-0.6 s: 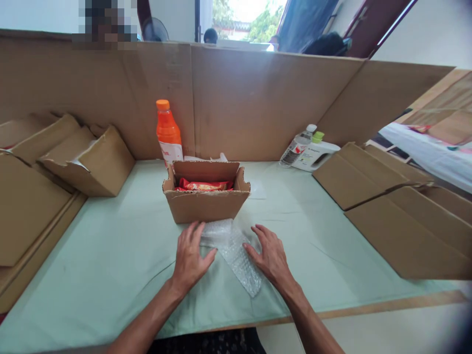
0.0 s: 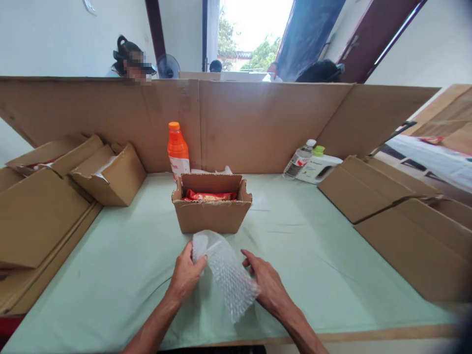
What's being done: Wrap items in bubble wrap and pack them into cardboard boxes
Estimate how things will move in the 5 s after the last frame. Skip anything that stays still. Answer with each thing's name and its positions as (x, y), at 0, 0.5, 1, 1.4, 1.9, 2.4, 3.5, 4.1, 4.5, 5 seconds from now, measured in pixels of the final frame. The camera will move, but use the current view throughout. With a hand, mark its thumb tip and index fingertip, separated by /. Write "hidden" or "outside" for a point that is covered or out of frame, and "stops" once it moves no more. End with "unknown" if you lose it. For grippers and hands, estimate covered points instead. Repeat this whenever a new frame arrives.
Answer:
long bubble wrap strip: (225, 270) (208, 262) (207, 267) (207, 265) (207, 268) (209, 316) (211, 289) (210, 295) (208, 284) (215, 303)
left hand: (203, 255)/(203, 243) (187, 274)/(183, 249) (140, 270)/(134, 252) (175, 273)/(174, 252) (152, 268)/(153, 249) (209, 255)/(218, 242) (191, 317)/(198, 291) (193, 309)/(201, 288) (198, 289)/(196, 269) (211, 305)/(203, 270)
right hand: (240, 272)/(239, 253) (224, 285)/(222, 268) (254, 257)/(259, 242) (235, 268)/(234, 249) (252, 265)/(254, 262) outside (217, 315)/(211, 308) (217, 308)/(208, 297) (217, 301)/(212, 288) (216, 305)/(210, 288)

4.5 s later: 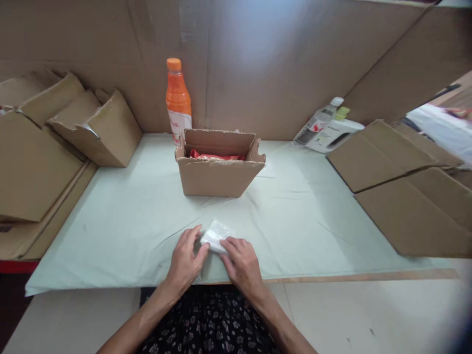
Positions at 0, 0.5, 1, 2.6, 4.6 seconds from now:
cardboard box with two red snack bags: (219, 165) (219, 165) (225, 162) (257, 173) (101, 180)
long bubble wrap strip: (215, 238) (223, 253) hidden (252, 183) hidden
left hand: (206, 242)/(204, 226) (219, 255)/(210, 227) (194, 169)/(203, 154) (217, 187)/(210, 174) (208, 198)/(207, 182)

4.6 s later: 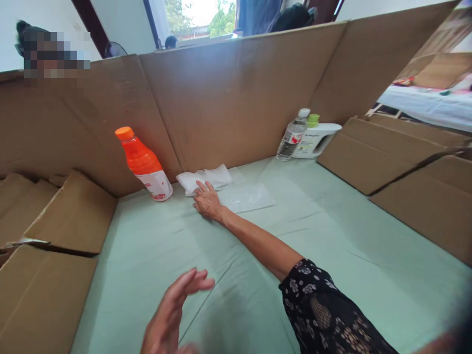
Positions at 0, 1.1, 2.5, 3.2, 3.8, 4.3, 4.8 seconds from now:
cardboard box with red and beige snack bags: (431, 205) (383, 294) (193, 250) (211, 212) (205, 228) stops
short bubble wrap sheet: (247, 199) (247, 199) (270, 208) (285, 256) (237, 324) (231, 329) (231, 316)
left hand: (192, 314)/(190, 270) (228, 302)/(207, 265) (188, 281)/(175, 278) (196, 243)/(181, 231) unknown
right hand: (193, 206)/(195, 205) (347, 276)/(347, 277) (279, 222)/(276, 227) (284, 248)/(269, 231) outside (252, 235)/(251, 214) outside/(255, 336)

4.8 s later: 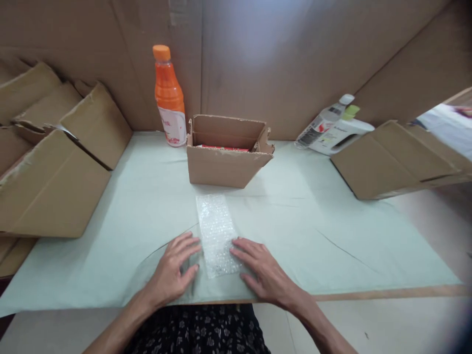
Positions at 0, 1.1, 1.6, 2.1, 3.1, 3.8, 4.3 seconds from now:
cardboard box with red and beige snack bags: (227, 155) (193, 162) (178, 172) (166, 180) (217, 151) stops
short bubble wrap sheet: (218, 234) (214, 226) (214, 226) (214, 226) (223, 262) (257, 125) hidden
long bubble wrap strip: (238, 143) (238, 143) (239, 141) (274, 133) (279, 236) (279, 229) (271, 247)
left hand: (194, 263)/(203, 249) (169, 193)/(158, 187) unknown
right hand: (247, 273)/(229, 252) (228, 199)/(227, 179) (229, 144)/(224, 138) (293, 123)/(289, 132) (301, 247)/(288, 237) (265, 121)/(267, 111) (252, 198)/(248, 193)

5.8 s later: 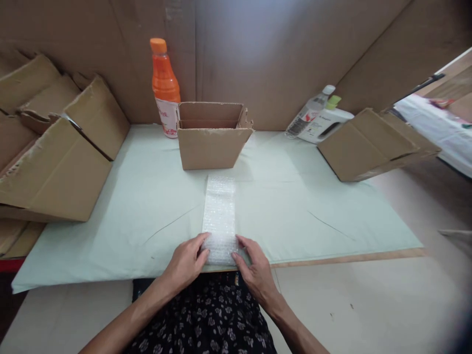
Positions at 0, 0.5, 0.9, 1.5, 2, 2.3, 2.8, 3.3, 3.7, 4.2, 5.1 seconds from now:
cardboard box with red and beige snack bags: (212, 138) (212, 138) (212, 138) (212, 138) (212, 138) (212, 138) (212, 138) (219, 141) (219, 142) (217, 137) (244, 146)
long bubble wrap strip: (220, 221) (214, 223) (210, 219) (209, 230) (210, 221) (204, 245) (236, 221) (277, 120) (216, 139) (217, 141) (248, 147)
left hand: (205, 250)/(212, 237) (203, 260)/(213, 245) (199, 246)/(206, 232) (199, 247)/(207, 232) (191, 234)/(184, 218) (202, 241)/(198, 221) (194, 176)/(199, 156) (188, 155)/(201, 153) (190, 155)/(202, 151) (188, 151)/(200, 147) (213, 162)/(205, 151)
right hand: (238, 253)/(234, 240) (226, 254)/(217, 252) (225, 250)/(216, 245) (219, 246)/(212, 240) (214, 233)/(210, 224) (219, 234)/(216, 222) (240, 212)/(243, 214) (282, 119)/(287, 114) (225, 141)/(226, 139) (231, 137)/(225, 138) (258, 159)/(259, 161)

